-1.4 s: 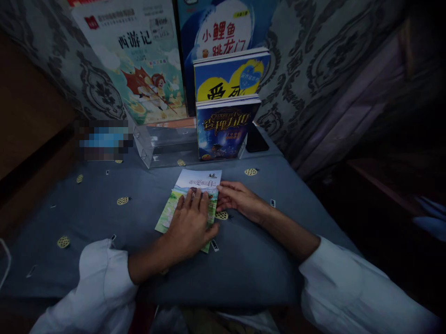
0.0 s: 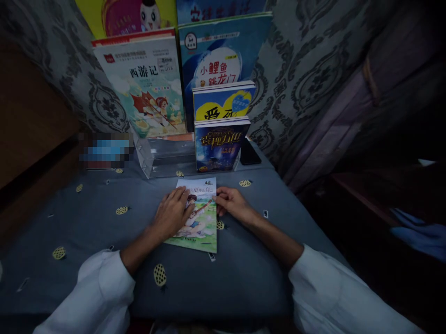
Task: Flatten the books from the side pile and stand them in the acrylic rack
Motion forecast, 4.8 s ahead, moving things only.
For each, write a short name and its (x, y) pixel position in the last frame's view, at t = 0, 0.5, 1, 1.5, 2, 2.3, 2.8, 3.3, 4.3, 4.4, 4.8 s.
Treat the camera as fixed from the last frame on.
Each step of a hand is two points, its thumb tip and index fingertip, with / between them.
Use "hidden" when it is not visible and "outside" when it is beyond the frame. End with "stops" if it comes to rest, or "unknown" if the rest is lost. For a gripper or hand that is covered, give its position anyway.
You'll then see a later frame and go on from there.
left hand: (192, 204)/(191, 192) (191, 198)/(187, 184) (192, 198)/(188, 184) (194, 199)/(190, 183) (199, 199)/(197, 184) (202, 199)/(201, 183) (209, 196)/(210, 183) (215, 195)/(218, 183) (211, 201)/(219, 194) (211, 200)/(219, 194) (211, 205)/(220, 199)
right hand: (205, 198)/(211, 198) (210, 199)/(207, 188) (206, 201)/(205, 187) (206, 201)/(206, 187) (207, 201)/(206, 187) (207, 201)/(205, 187) (212, 196)/(209, 181) (217, 194)/(214, 174) (217, 212)/(208, 201) (218, 215)/(208, 203) (220, 225)/(209, 216)

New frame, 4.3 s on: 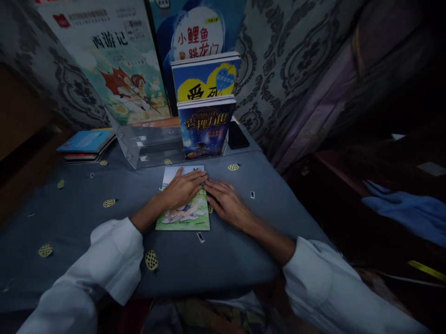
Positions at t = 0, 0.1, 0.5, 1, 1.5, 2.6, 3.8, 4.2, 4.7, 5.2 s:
green book with guitar-playing boy cover: (183, 196) (183, 196) (183, 196) (182, 196) (183, 197) (181, 197) (182, 196) (182, 195) (205, 162) (190, 201)
left hand: (200, 186)/(208, 179) (199, 186)/(208, 179) (200, 191)/(208, 184) (201, 198)/(210, 189) (202, 213)/(211, 202) (197, 254)/(204, 235) (160, 191)/(155, 182) (173, 191)/(172, 191) (168, 183)/(179, 170) (165, 204)/(181, 194)
right hand: (206, 196)/(197, 186) (206, 199)/(197, 188) (208, 208)/(198, 201) (209, 218)/(197, 209) (214, 211)/(207, 213) (208, 231)/(200, 229) (205, 228)/(197, 213) (207, 226)/(198, 209) (214, 175)/(212, 169) (213, 196)/(199, 195)

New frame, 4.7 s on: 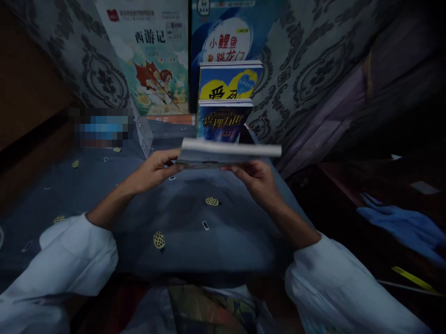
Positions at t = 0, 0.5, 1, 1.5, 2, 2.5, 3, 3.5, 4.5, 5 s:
green book with guitar-playing boy cover: (223, 155) (198, 192) (196, 193) (196, 194) (196, 193) (198, 195) (199, 195) (199, 195) (199, 195) (206, 172)
left hand: (189, 169)/(198, 160) (175, 192)/(191, 185) (182, 187)/(184, 173) (202, 178)/(209, 171) (206, 176)/(214, 168) (206, 177)/(215, 170) (223, 241)/(235, 224) (197, 254)/(214, 227) (180, 201)/(194, 197) (185, 170)/(187, 172)
right hand: (228, 168)/(226, 163) (220, 190)/(208, 188) (204, 188)/(200, 178) (203, 186)/(200, 180) (211, 184)/(202, 181) (227, 217)/(214, 212) (237, 205)/(226, 199) (224, 217)/(216, 216) (216, 218)/(208, 197) (257, 168)/(224, 176)

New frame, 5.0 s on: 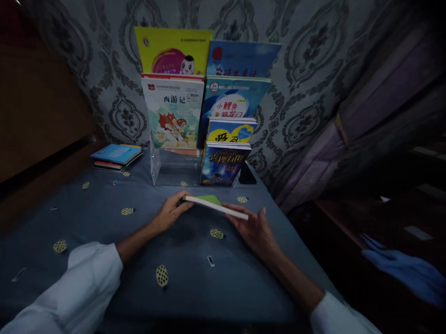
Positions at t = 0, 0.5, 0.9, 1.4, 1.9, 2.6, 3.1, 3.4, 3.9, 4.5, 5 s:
green book with guitar-playing boy cover: (213, 204) (202, 191) (200, 188) (179, 152) (172, 126) (170, 142) stops
left hand: (193, 201)/(194, 202) (183, 190)/(188, 188) (183, 180)/(188, 178) (156, 133)/(169, 139) (146, 109)/(160, 111) (152, 125)/(152, 133) (152, 133)/(152, 137) (152, 133)/(151, 136) (152, 133)/(154, 135) (150, 132)/(152, 136) (151, 134)/(153, 140)
right hand: (260, 205)/(228, 209) (212, 194)/(213, 185) (210, 191)/(212, 184) (185, 149)/(196, 146) (177, 128)/(187, 120) (183, 141)/(185, 140) (185, 151)/(189, 136) (185, 152)/(187, 139) (186, 154)/(187, 141) (188, 155)/(187, 141) (189, 159)/(188, 143)

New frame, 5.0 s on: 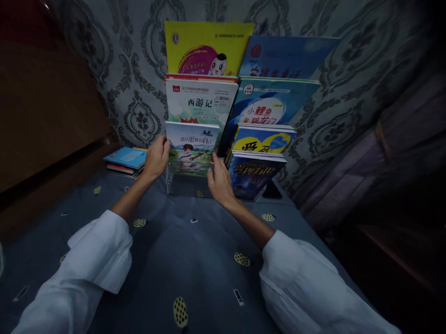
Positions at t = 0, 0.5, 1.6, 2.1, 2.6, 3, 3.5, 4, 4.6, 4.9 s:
blue book with painting girl cover: (128, 158) (126, 157) (131, 170) (128, 205) (187, 245) (221, 259) stops
left hand: (169, 139)/(170, 145) (151, 159)/(152, 157) (134, 188)/(136, 184) (130, 227)/(133, 220) (225, 278)/(222, 277) (223, 260)/(225, 246) (195, 229)/(196, 223) (186, 223)/(196, 221) (181, 218)/(194, 212) (184, 219)/(193, 211)
right hand: (209, 168)/(208, 151) (210, 186)/(207, 167) (207, 218)/(197, 212) (206, 220)/(197, 217) (206, 225)/(198, 221) (220, 230)/(208, 223) (222, 231)/(213, 223) (189, 289)/(173, 282) (190, 251)/(179, 238) (190, 247)/(181, 231)

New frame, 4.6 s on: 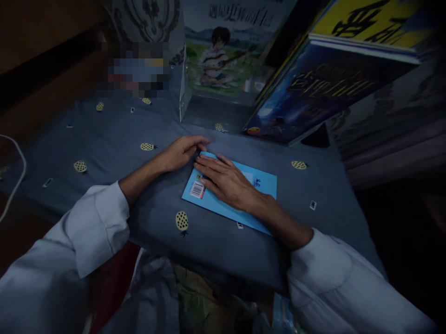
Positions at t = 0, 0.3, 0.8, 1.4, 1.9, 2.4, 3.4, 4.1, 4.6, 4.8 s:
blue book with painting girl cover: (231, 190) (232, 191) (231, 191) (228, 188) (233, 189) (236, 190) (240, 190) (234, 191) (235, 178) (271, 182)
left hand: (194, 147)/(210, 143) (197, 148)/(209, 142) (201, 192)/(207, 162) (207, 171)/(209, 157) (208, 170)/(210, 154) (255, 191)/(257, 169) (268, 245)/(283, 231) (240, 224)/(252, 207) (242, 195)/(246, 191) (268, 176)/(256, 182)
right hand: (200, 179)/(189, 167) (200, 176)/(193, 160) (210, 168)/(197, 158) (213, 173)/(210, 154) (247, 192)/(247, 165) (285, 192)/(275, 164) (288, 187)/(271, 169) (269, 196)/(262, 174) (299, 208)/(271, 187) (294, 209)/(281, 191)

